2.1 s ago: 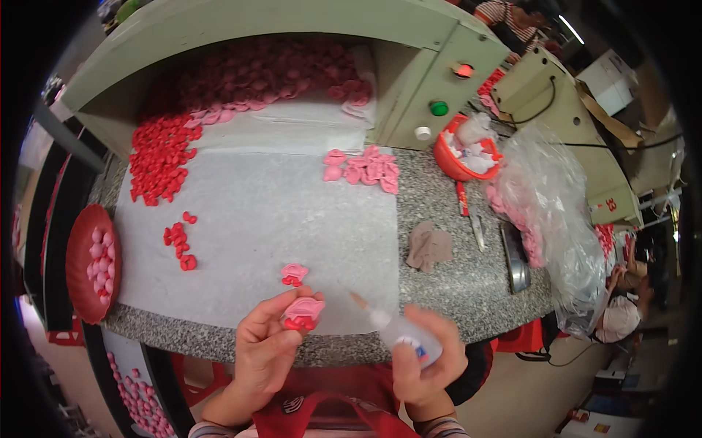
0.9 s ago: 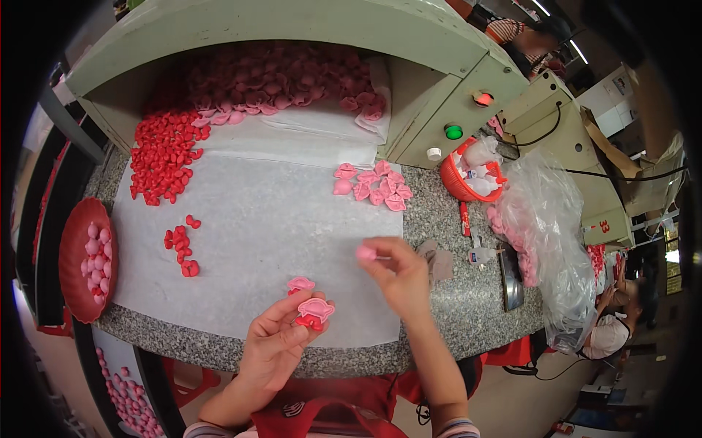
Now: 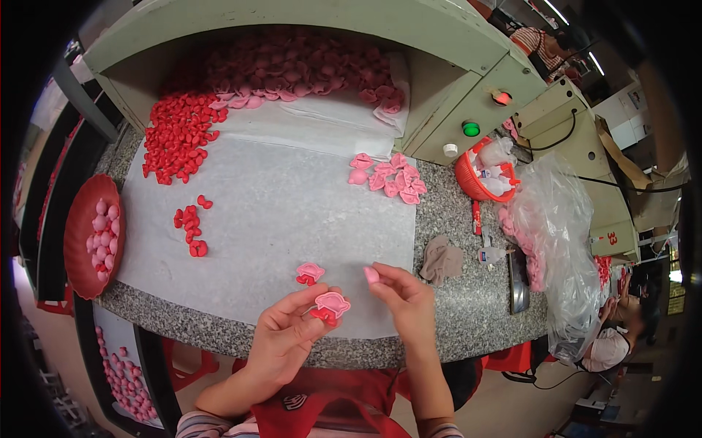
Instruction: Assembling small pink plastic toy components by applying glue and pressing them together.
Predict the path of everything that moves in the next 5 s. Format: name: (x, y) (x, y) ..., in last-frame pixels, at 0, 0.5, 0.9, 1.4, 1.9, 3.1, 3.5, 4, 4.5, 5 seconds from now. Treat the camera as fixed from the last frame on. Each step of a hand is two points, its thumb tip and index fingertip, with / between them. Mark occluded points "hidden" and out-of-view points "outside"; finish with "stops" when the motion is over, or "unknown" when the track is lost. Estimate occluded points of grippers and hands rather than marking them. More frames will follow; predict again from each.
pink toy body with red feet: (330, 308) (338, 321) (339, 326) (327, 319) (332, 317) (344, 331) (342, 339) (346, 344) (338, 345) (335, 342)
pink toy shell half: (372, 275) (361, 321) (367, 324) (372, 290) (374, 292) (352, 328) (349, 338) (350, 345) (345, 348) (342, 344)
left hand: (318, 322)/(323, 285) (332, 339)/(333, 302) (333, 345)/(335, 306) (326, 340)/(322, 299) (323, 335)/(323, 296) (344, 352)/(347, 314) (344, 355)/(346, 333) (338, 358)/(343, 339) (336, 358)/(325, 332) (333, 353)/(327, 330)
right hand: (374, 287)/(375, 265) (359, 339)/(366, 309) (369, 335)/(369, 305) (370, 302)/(374, 284) (379, 305)/(380, 289) (353, 339)/(362, 323) (346, 343)/(355, 341) (344, 359)/(357, 324) (342, 365)/(348, 334) (336, 361)/(344, 335)

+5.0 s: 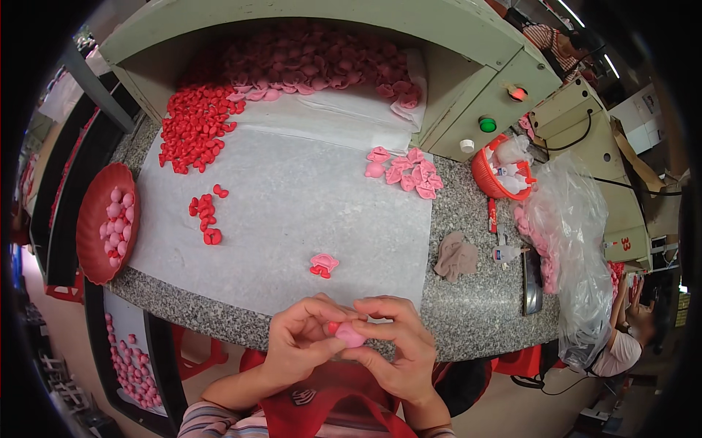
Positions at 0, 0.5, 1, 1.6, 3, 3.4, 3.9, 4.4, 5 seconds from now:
pink toy body with red feet: (346, 333) (341, 327) (343, 325) (366, 330) (356, 340) (357, 338) (353, 344) (417, 337) (409, 335)
pink toy shell half: (352, 335) (346, 331) (347, 325) (371, 326) (354, 333) (352, 334) (347, 342) (412, 333) (406, 329)
gray-brown cloth rag: (455, 255) (455, 255) (455, 255) (455, 255) (455, 255) (455, 255) (455, 255) (455, 255) (470, 311)
left hand: (343, 343)/(338, 320) (331, 336)/(333, 310) (324, 326)/(333, 309) (346, 339)/(363, 322) (345, 350)/(345, 349) (342, 350)/(344, 344) (338, 345)/(334, 338) (424, 275)/(432, 265) (442, 319)/(467, 313)
right hand: (345, 352)/(356, 326) (341, 347)/(352, 321) (339, 340)/(361, 326) (388, 317)/(367, 309) (340, 359)/(358, 321) (337, 359)/(354, 319) (331, 359)/(347, 327) (388, 348)/(414, 327) (440, 326)/(460, 311)

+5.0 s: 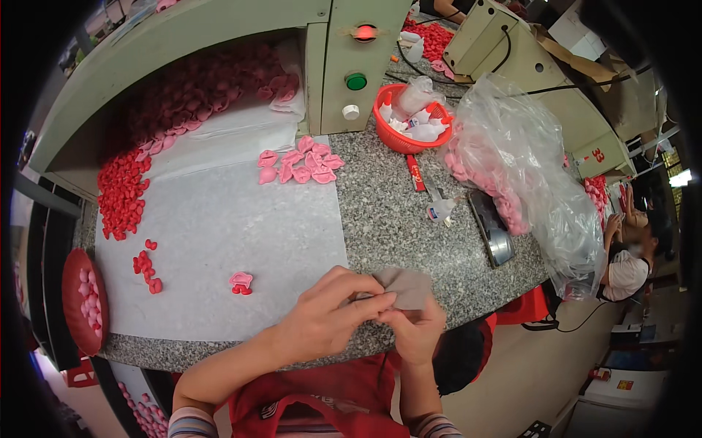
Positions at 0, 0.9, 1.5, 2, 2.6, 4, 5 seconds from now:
pink toy body with red feet: (325, 335) (311, 335) (267, 336) (275, 338) (297, 357) (284, 366) (275, 369)
pink toy shell half: (320, 330) (308, 327) (275, 336) (282, 337) (296, 351) (278, 361) (277, 352)
gray-brown cloth rag: (404, 289) (329, 235) stops
left hand: (363, 309)/(385, 296) (302, 346)/(304, 314) (268, 359)/(272, 315) (285, 353)/(280, 324) (312, 374)/(304, 342) (301, 384)/(296, 350) (286, 382)/(289, 354)
right hand: (373, 314)/(391, 292) (293, 360)/(313, 321) (276, 358)/(285, 331) (288, 349)/(298, 342) (287, 411)/(287, 279) (266, 412)/(278, 281) (282, 380)/(257, 326)

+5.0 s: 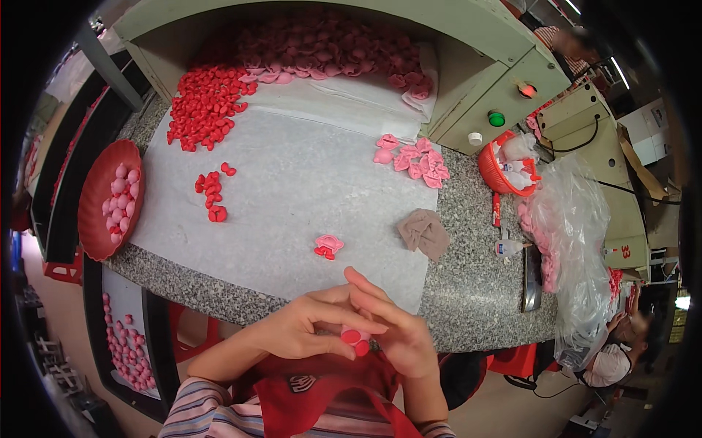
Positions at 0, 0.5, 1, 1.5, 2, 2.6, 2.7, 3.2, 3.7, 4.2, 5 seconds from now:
pink toy body with red feet: (355, 339) (354, 326) (354, 328) (355, 325) (357, 309) (350, 312) (349, 311) (359, 300) (360, 303) (339, 299) (263, 238)
pink toy shell half: (356, 323) (352, 319) (354, 321) (357, 319) (362, 306) (356, 308) (356, 308) (359, 305) (355, 304) (339, 299) (263, 238)
left hand: (357, 355)/(375, 328) (342, 331)/(364, 299) (343, 331)/(365, 302) (346, 332)/(367, 303) (346, 328)/(359, 285) (349, 326)/(359, 290) (348, 326)/(356, 290) (357, 309)/(357, 289) (358, 321)/(361, 286) (341, 311)/(335, 279) (255, 246)/(248, 230)
right hand: (362, 352)/(354, 292) (362, 331)/(349, 294) (360, 334)/(345, 301) (358, 334)/(346, 299) (357, 324)/(369, 295) (359, 323)/(359, 301) (359, 323)/(357, 302) (369, 309)/(376, 290) (362, 316)/(367, 288) (348, 310)/(354, 280) (361, 279)/(359, 275)

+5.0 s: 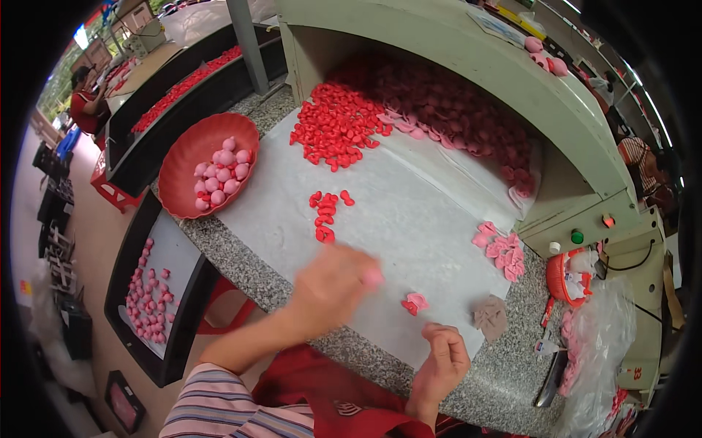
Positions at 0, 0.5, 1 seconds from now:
left hand: (359, 279)/(363, 264) (330, 173)/(333, 157) (417, 303)/(416, 294)
right hand: (434, 338)/(434, 334) (423, 340)/(423, 336) (512, 367)/(521, 363)

